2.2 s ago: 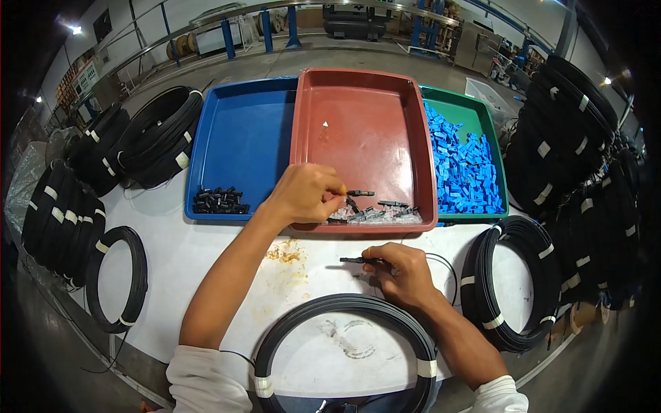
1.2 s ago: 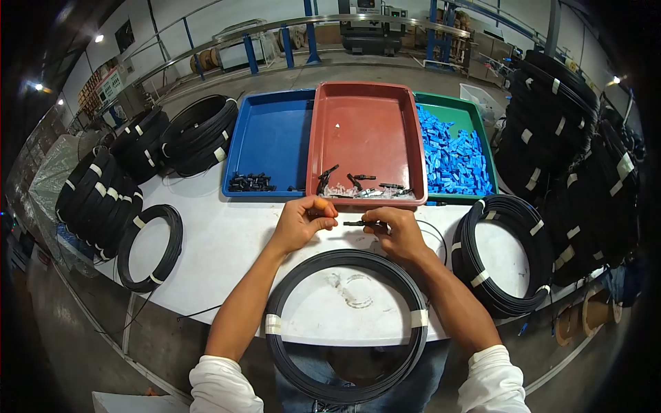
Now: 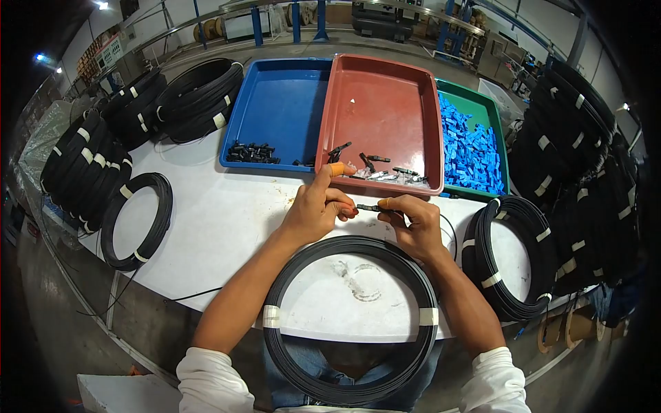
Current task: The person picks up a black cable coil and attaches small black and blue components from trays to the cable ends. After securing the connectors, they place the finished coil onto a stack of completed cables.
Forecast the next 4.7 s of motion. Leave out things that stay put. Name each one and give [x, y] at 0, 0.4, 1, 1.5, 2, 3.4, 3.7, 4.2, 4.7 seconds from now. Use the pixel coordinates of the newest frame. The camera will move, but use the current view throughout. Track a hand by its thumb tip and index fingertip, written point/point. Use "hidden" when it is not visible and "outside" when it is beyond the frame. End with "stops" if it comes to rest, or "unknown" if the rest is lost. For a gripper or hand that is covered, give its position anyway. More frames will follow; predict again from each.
black cable coil with white tape: [351, 320] [351, 320] [352, 320] [353, 315] [376, 295] [352, 316] stops
small black connector body: [349, 208] [349, 209] [355, 207] [352, 213] [361, 215] [356, 214] stops
left hand: [340, 201]/[347, 170] [339, 201]/[347, 171] [330, 199]/[350, 177] [349, 196]/[355, 179] [458, 166]/[467, 163] [328, 191]/[319, 180] [326, 188]/[320, 180] stops
right hand: [386, 212]/[381, 203] [385, 214]/[381, 206] [380, 219]/[375, 207] [366, 224]/[367, 214] stops

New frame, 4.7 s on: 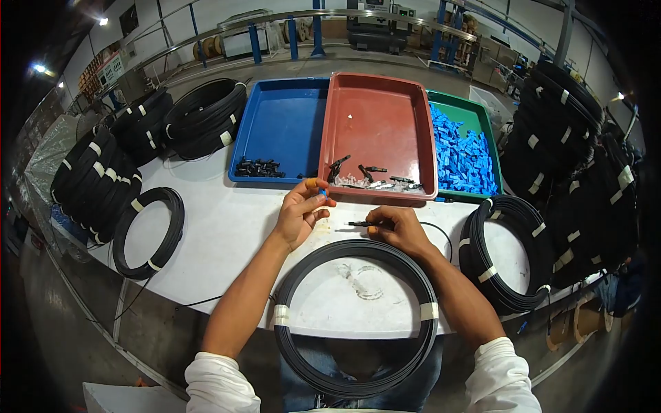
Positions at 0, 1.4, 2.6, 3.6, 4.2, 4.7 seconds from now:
small black connector body: [355, 223] [353, 213] [367, 211] [368, 216] [368, 221] [365, 222]
small blue connector housing: [322, 192] [341, 206] [344, 213] [354, 216] [354, 223] [354, 225]
left hand: [325, 197]/[323, 186] [341, 208]/[337, 200] [351, 218]/[341, 202] [360, 233]/[355, 209] [356, 226]/[355, 203] [357, 230]/[355, 202]
right hand: [369, 232]/[369, 221] [377, 228]/[362, 216] [381, 218]/[382, 207] [375, 220]/[375, 210] [378, 222]/[379, 218] [377, 223]/[376, 222]

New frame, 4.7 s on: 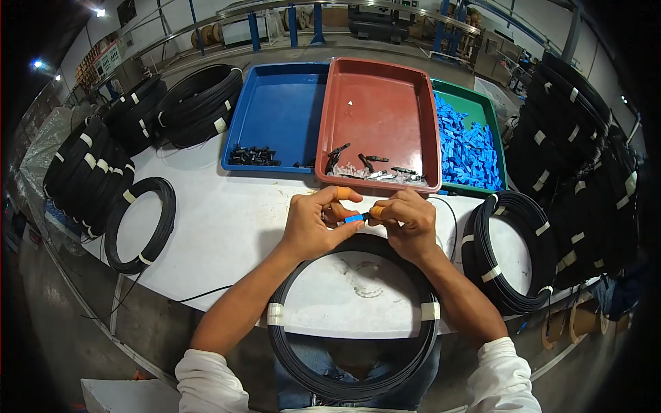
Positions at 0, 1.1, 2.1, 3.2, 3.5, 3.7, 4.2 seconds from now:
left hand: [357, 224]/[355, 194] [346, 205]/[347, 208] [343, 228]/[344, 235] [341, 213]/[343, 215] [346, 212]/[346, 214] [352, 216]/[350, 217] [341, 212]/[344, 218]
right hand: [379, 217]/[378, 216] [367, 211]/[369, 205] [369, 228]/[370, 222] [365, 225]/[371, 205] [368, 218]/[375, 206] [374, 219]/[373, 212] [382, 218]/[370, 215]

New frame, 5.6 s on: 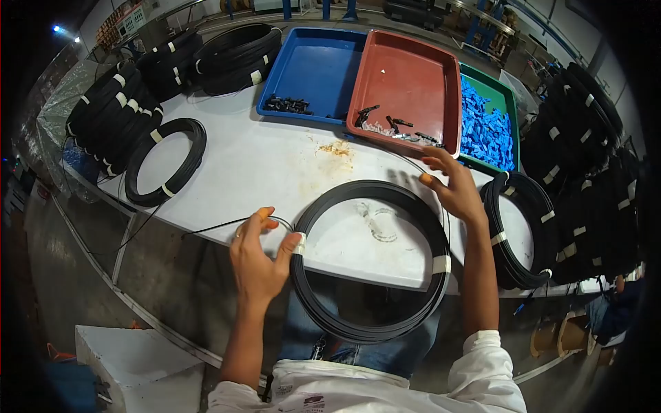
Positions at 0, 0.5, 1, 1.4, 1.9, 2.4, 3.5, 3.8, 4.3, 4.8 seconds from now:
black cable coil with white tape: [370, 260] [373, 263] [391, 291] [508, 332] [556, 289] [578, 192] [533, 223] [530, 224] [536, 218] [536, 218]
small blue connector housing: hidden hidden [331, 173] [449, 208] [564, 253] [571, 198] [522, 185] [520, 184] [520, 181] hidden
left hand: [298, 235]/[272, 213] [335, 269]/[295, 207] [316, 313]/[330, 261] [418, 356]/[517, 321] [543, 241]/[593, 227] [556, 127]/[596, 128] [520, 176]/[544, 166] [516, 177]/[542, 166] [534, 160]/[536, 140] [300, 213]/[303, 192]
right hand: [420, 177]/[424, 149] [416, 266]/[447, 218] [443, 283]/[463, 249] [529, 351]/[557, 329] [558, 327]/[575, 317] [585, 252]/[597, 251] [559, 257]/[569, 258] [559, 259]/[567, 260] [549, 300]/[555, 296] [402, 306]/[409, 288]

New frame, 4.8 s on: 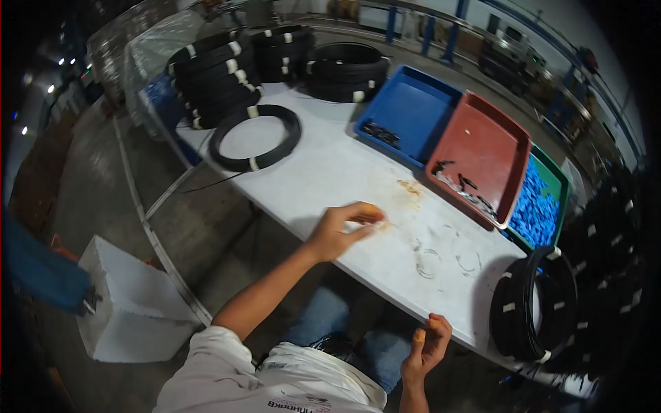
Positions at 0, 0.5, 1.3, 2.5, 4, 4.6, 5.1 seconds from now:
black cable coil with white tape: [255, 137] [255, 137] [265, 152] [406, 267] [414, 275] [409, 255] [408, 241]
left hand: [372, 229]/[380, 213] [229, 210]/[220, 209] [234, 169]/[204, 172] [380, 227]/[395, 181] [412, 212]/[432, 176] [362, 132]/[368, 128] [372, 130]/[379, 129]
right hand: [419, 331]/[430, 320] [322, 176]/[331, 165] [298, 145]/[304, 113] [454, 216]/[464, 202] [464, 181]/[464, 175] [432, 189]/[426, 178] [419, 195]/[417, 182]

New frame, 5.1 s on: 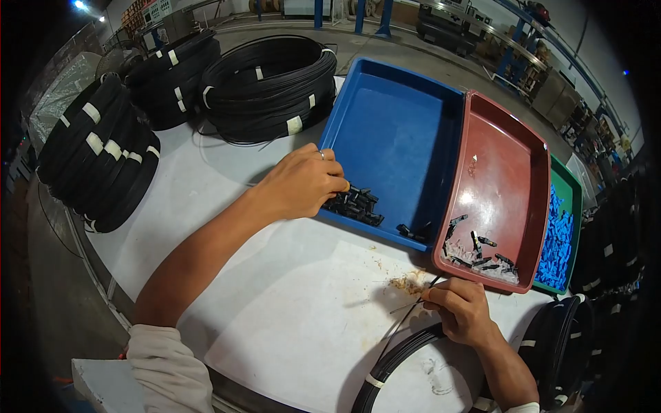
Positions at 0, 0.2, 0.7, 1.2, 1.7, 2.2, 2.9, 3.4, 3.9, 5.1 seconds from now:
small black connector boot: hidden hidden [386, 203] [394, 287] hidden hidden hidden [443, 251] [456, 272] hidden
left hand: [330, 195]/[341, 190] [343, 193]/[351, 188] [380, 211]/[385, 200] [398, 295]/[412, 282] [382, 286]/[395, 278] [335, 180]/[353, 175] [380, 191]/[403, 175] [451, 259]/[461, 217] [456, 284]/[460, 245] [451, 300]/[457, 274]
right hand: [428, 306]/[427, 297] [431, 302]/[427, 296] [444, 292]/[438, 278] [446, 293]/[442, 286] [442, 293]/[438, 288] [445, 293]/[439, 278] [444, 289]/[439, 277] [479, 276]/[477, 266] [488, 287]/[487, 278] [464, 296]/[462, 289]

